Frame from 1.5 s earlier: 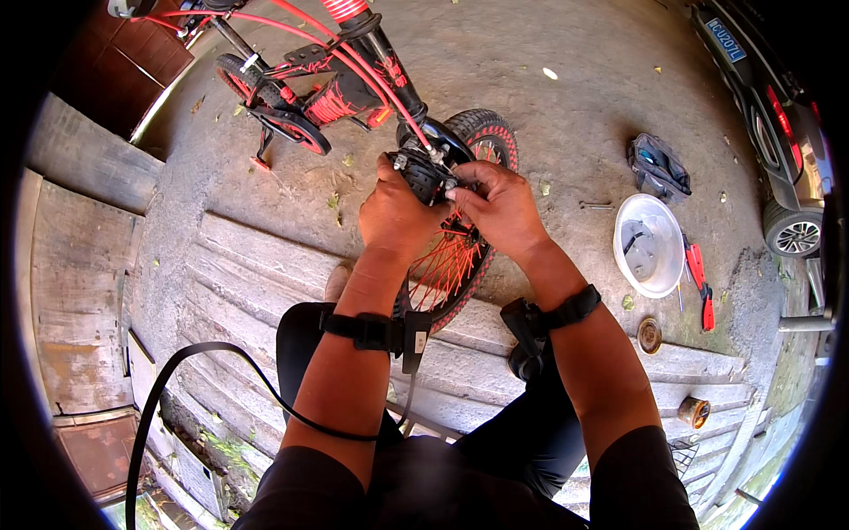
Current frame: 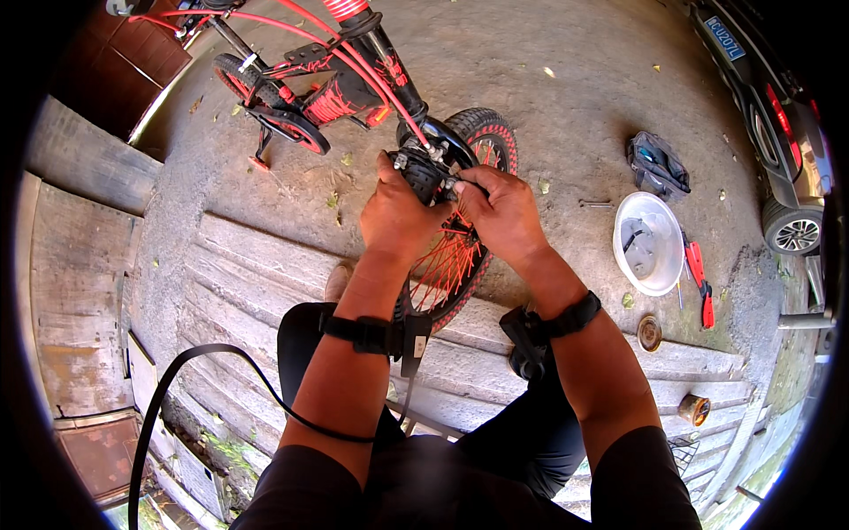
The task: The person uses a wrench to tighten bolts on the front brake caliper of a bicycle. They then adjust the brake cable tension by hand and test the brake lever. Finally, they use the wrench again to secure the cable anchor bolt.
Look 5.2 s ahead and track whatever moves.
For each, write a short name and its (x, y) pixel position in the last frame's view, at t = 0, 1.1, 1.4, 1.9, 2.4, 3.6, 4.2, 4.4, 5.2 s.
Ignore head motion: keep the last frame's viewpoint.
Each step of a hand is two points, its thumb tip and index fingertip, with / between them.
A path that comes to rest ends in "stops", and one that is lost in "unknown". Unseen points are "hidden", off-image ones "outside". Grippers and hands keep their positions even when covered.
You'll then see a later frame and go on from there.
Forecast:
left hand: (450, 207)/(374, 160) (443, 175)/(431, 145) (442, 190)/(427, 150) (445, 206)/(402, 143) (439, 210)/(411, 189) (441, 204)/(408, 191) (435, 204)/(405, 189) stops
right hand: (461, 187)/(460, 179) (462, 188)/(463, 188) (463, 190)/(462, 189) (462, 190)/(461, 186) (459, 187)/(458, 184) (462, 189)/(464, 183) (460, 194)/(463, 195) stops

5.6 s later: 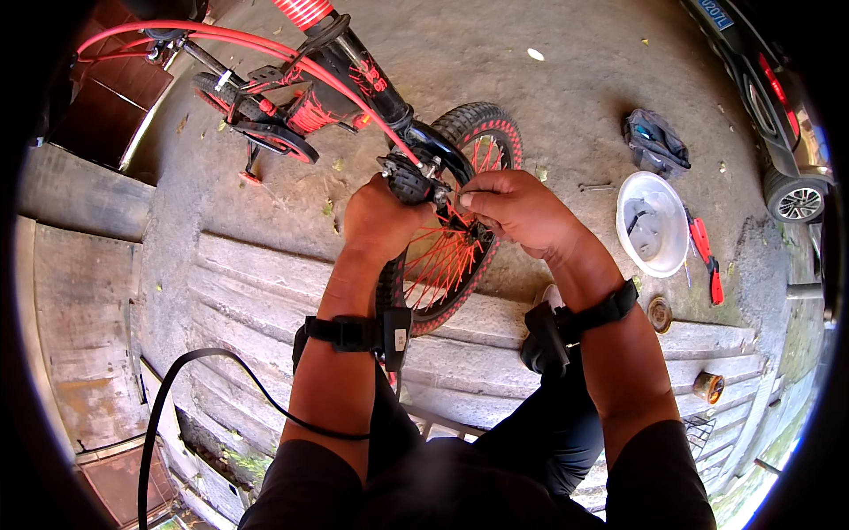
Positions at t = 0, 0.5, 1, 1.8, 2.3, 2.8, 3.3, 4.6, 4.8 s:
left hand: (430, 206)/(402, 194) (432, 206)/(404, 195) (428, 200)/(414, 183) (453, 199)/(454, 197) (435, 195)/(427, 193) (424, 166)/(418, 174) (431, 166)/(430, 162) (371, 159)/(392, 161) (392, 182)/(403, 169)
right hand: (464, 200)/(461, 208) (464, 196)/(455, 205) (463, 190)/(457, 205) (475, 207)/(471, 196) (473, 177)/(461, 183) (457, 166)/(447, 172) (456, 159)/(446, 166) (458, 153)/(455, 163) (461, 153)/(455, 162)

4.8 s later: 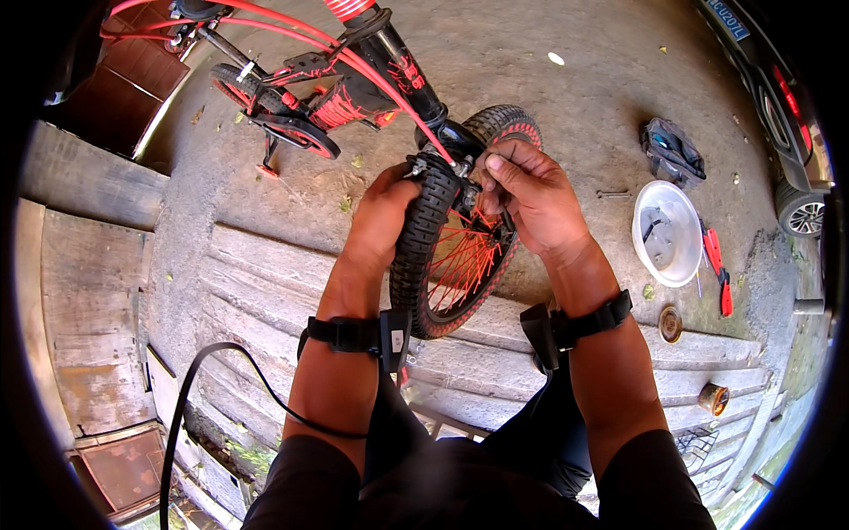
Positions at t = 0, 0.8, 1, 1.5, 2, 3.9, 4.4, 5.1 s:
left hand: (417, 182)/(428, 169) (452, 208)/(411, 181) (451, 208)/(413, 176) (451, 208)/(389, 155) (452, 209)/(392, 159) (470, 188)/(482, 203) stops

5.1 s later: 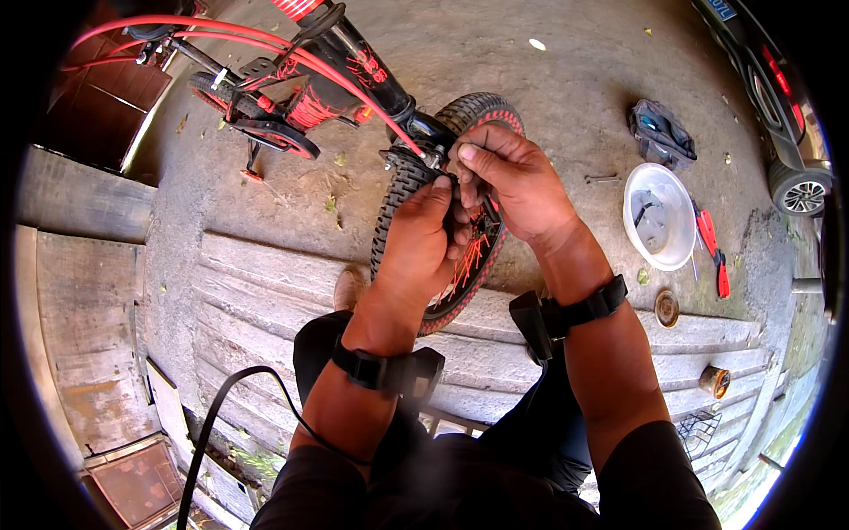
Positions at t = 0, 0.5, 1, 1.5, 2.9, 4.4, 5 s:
left hand: (443, 179)/(459, 196) (443, 179)/(461, 197) (432, 184)/(453, 195) (397, 197)/(422, 204) (364, 194)/(371, 197) (403, 160)/(399, 172) (401, 160)/(403, 176)
right hand: (464, 147)/(454, 157) (468, 148)/(458, 157) (481, 147)/(470, 154) (492, 181)/(478, 176) (467, 212)/(476, 191) (452, 110)/(452, 103) (427, 107)/(428, 110)

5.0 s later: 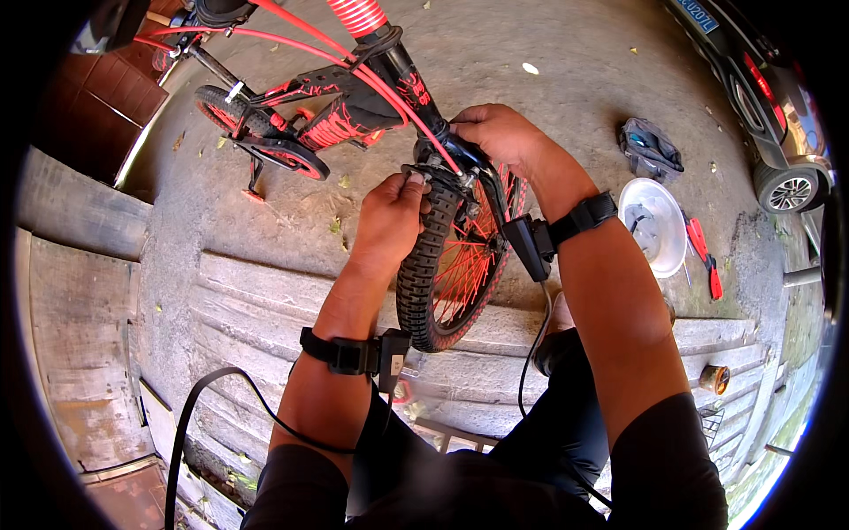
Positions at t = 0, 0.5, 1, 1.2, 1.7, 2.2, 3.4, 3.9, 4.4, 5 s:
red and black children's bicycle: (414, 102) (413, 103) (412, 105) (409, 105) (407, 107) (403, 108) (406, 109) (406, 107) (401, 110) (400, 113)
left hand: (426, 179)/(426, 194) (429, 181)/(426, 195) (423, 174)/(428, 196) (421, 178)/(418, 199) (415, 185)/(410, 195) (412, 186)/(405, 187) (416, 184)/(407, 195) (423, 187)/(404, 184) (418, 184)/(395, 162) (418, 187)/(400, 169)
right hand: (448, 130)/(446, 132) (449, 130)/(446, 133) (446, 131)/(442, 135) (445, 130)/(441, 135) (438, 132)/(437, 134) (437, 132)/(435, 134) (438, 132)/(434, 133) (437, 132)/(434, 135) (427, 129)/(442, 141) (432, 135)/(444, 146)

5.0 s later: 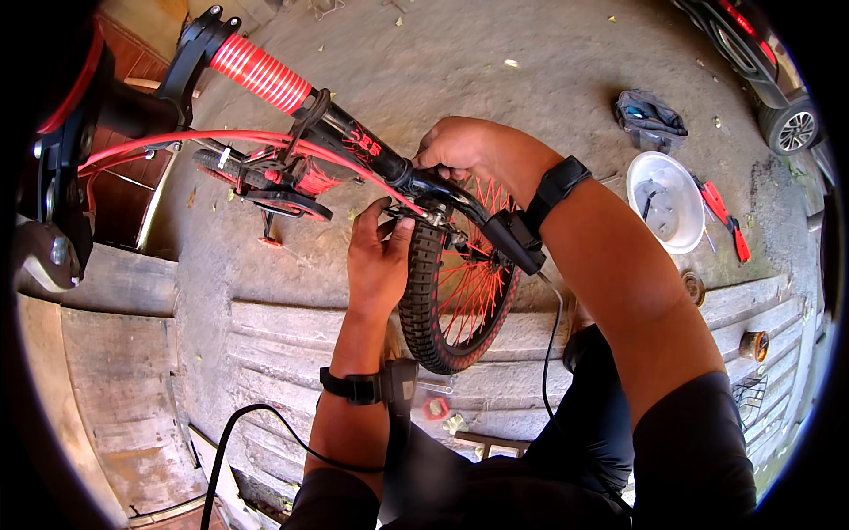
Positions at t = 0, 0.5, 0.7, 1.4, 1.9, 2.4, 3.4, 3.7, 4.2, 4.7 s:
red and black children's bicycle: (371, 155) (373, 154) (374, 153) (373, 155) (372, 156) (371, 157) (433, 193) stops
small thin metal wrench: hidden hidden hidden hidden hidden hidden (457, 364) (457, 364) (474, 364) (439, 391)
left hand: (406, 221)/(389, 205) (408, 222)/(391, 205) (409, 222)/(392, 205) (406, 222)/(386, 201) (407, 224)/(387, 203) (409, 221)/(384, 200) (205, 358)/(207, 339) (194, 379)/(198, 356) (203, 379)/(207, 360) (223, 361)/(223, 345)
right hand: (411, 167)/(426, 174) (410, 169)/(431, 173) (414, 168)/(428, 172) (409, 167)/(430, 172) (409, 169)/(427, 175) (438, 127)/(437, 136) (486, 392)/(486, 381) (473, 386)/(470, 361) (477, 365)/(482, 364) (446, 395)/(442, 394)

